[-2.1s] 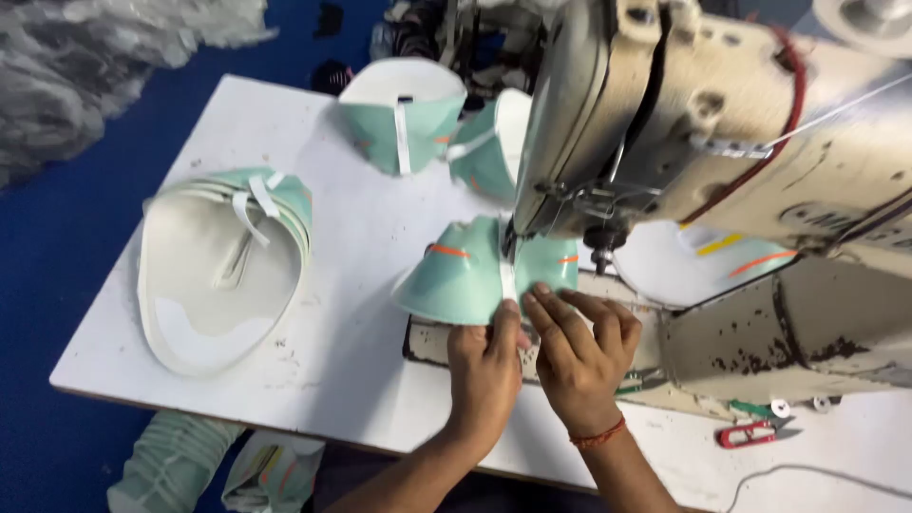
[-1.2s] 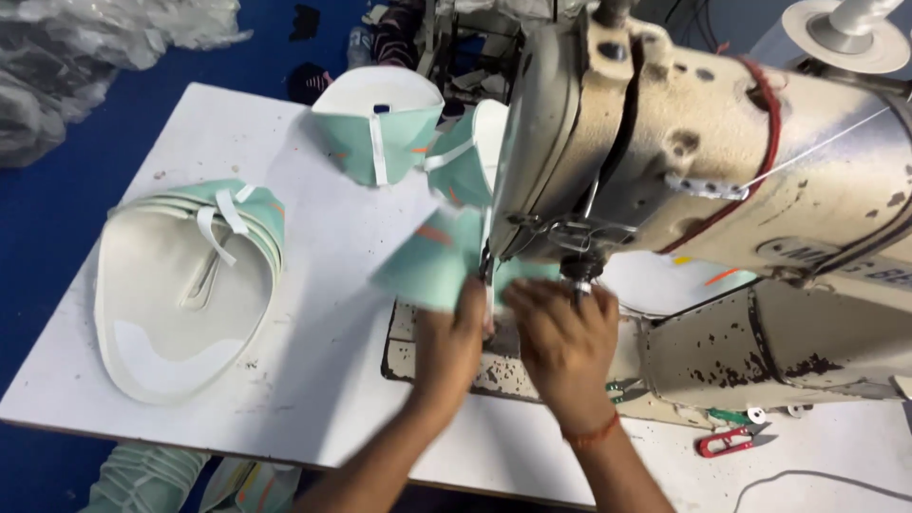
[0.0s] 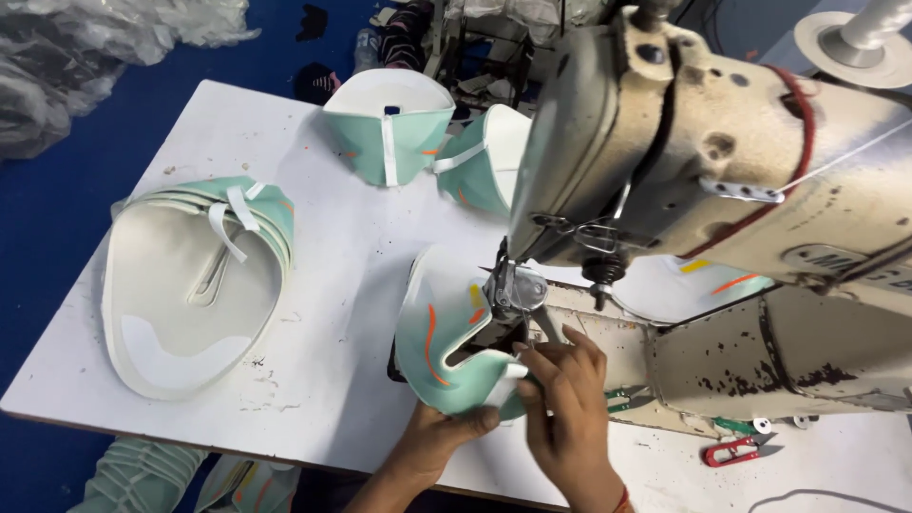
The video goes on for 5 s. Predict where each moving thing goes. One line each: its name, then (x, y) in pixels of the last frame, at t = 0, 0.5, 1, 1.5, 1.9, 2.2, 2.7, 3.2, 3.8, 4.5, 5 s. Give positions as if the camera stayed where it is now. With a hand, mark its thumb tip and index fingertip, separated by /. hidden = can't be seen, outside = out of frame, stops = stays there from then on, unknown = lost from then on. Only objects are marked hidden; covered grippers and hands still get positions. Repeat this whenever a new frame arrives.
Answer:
mint green shoe upper with white strip: (463, 342) (469, 338) (469, 345) (471, 337) (477, 344) (484, 349) stops
left hand: (491, 416)/(490, 375) (423, 349)/(406, 331) (489, 294)/(487, 298) (412, 278)/(397, 258) (473, 281)/(476, 295) (464, 275)/(463, 274) (490, 312)/(487, 307) (473, 268)/(477, 277) (477, 281)/(477, 288) (477, 285)/(473, 294) (443, 302)/(436, 295)
right hand: (515, 379)/(523, 351) (507, 386)/(507, 371) (512, 396)/(515, 385) (519, 400)/(525, 372) (520, 404)/(523, 373) (565, 363)/(575, 339) (533, 325)/(528, 283) (564, 320)/(549, 282) (562, 286)/(571, 268) (555, 291)/(570, 310) (564, 280)/(564, 275)

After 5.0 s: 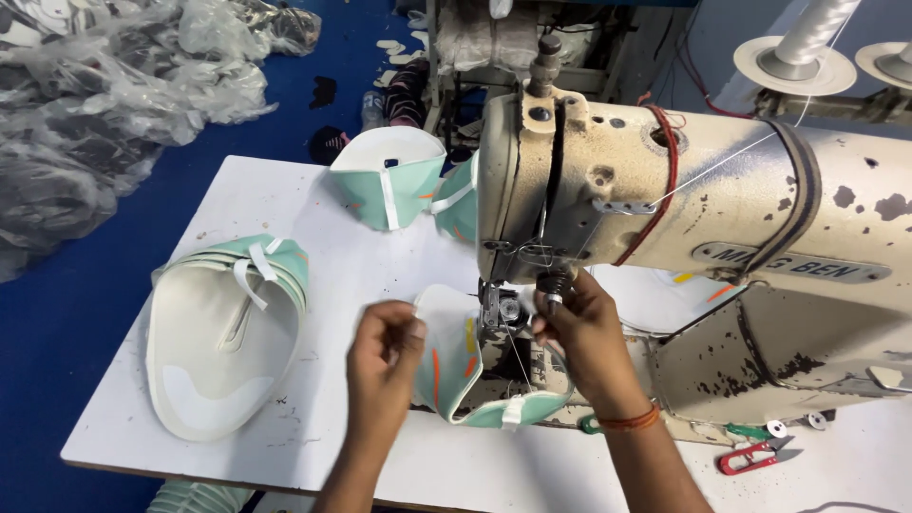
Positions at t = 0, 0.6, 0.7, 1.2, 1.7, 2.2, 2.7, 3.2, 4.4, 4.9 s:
mint green shoe upper with white strip: (477, 365) (484, 368) (482, 369) (483, 367) (496, 372) (483, 371) stops
nearly empty metal bobbin: (510, 308) (510, 308) (510, 308) (510, 308) (573, 346) hidden hidden hidden hidden hidden
metal bobbin with white thread: hidden hidden hidden hidden hidden hidden hidden hidden outside (676, 486)
left hand: (423, 328)/(417, 322) (501, 376)/(496, 360) (501, 376)/(496, 358) (500, 376)/(503, 356) (507, 353)/(501, 330) (480, 371)/(481, 366) outside/(593, 485) (542, 493)/(540, 491) outside/(631, 469) (411, 491)/(425, 510)
right hand: (539, 297)/(539, 293) (577, 314)/(577, 301) (551, 308)/(559, 286) (549, 293)/(541, 276) (589, 331)/(587, 339) (647, 383)/(641, 393) outside/(614, 484) (610, 275)/(612, 250) outside/(671, 498) (692, 504)/(678, 461)

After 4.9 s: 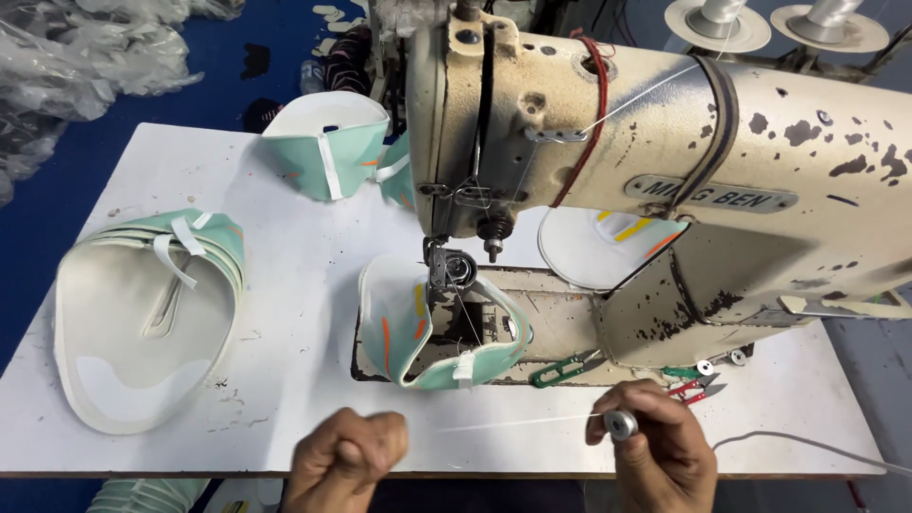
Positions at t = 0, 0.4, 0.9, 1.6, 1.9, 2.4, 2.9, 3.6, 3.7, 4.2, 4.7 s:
metal bobbin with white thread: (620, 423) (589, 387) (475, 248) (460, 264) stops
left hand: (365, 447)/(381, 466) (343, 446)/(370, 484) (460, 442)/(435, 453) (468, 319)/(461, 309) (459, 293)/(449, 275) (460, 297)/(444, 267) (465, 307)/(455, 271) (423, 262)/(396, 292) (423, 264)/(385, 300) (411, 293)/(391, 311) (102, 479)/(106, 454)
right hand: (633, 437)/(622, 400) (604, 382)/(579, 378) (474, 257)/(476, 245) (490, 285)/(492, 278) (494, 303)/(496, 296) (512, 311)/(504, 293) (502, 345)/(493, 333) (488, 314)/(478, 304) (507, 300)/(493, 286) (501, 348)/(482, 343) (518, 290)/(522, 262)

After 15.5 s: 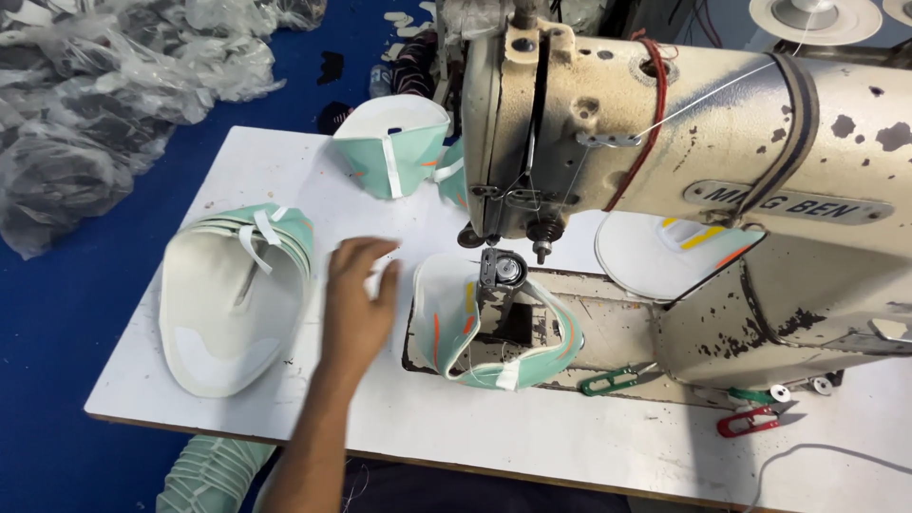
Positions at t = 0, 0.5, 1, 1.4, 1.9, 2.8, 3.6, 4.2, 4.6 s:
mint green shoe upper with white strip: (487, 331) (487, 331) (477, 333) (477, 342) (472, 342) (466, 336) (465, 331) (468, 306) (465, 299)
metal bobbin cover plate: hidden hidden hidden hidden hidden (528, 276) (497, 277) hidden hidden
left hand: (398, 266)/(398, 245) (488, 313)/(462, 261) (509, 395)/(495, 340) (488, 339)/(489, 327) (485, 329)/(486, 326) (481, 367)/(480, 357) (480, 350)/(477, 344) (463, 247)/(463, 251) (462, 249)/(468, 247)

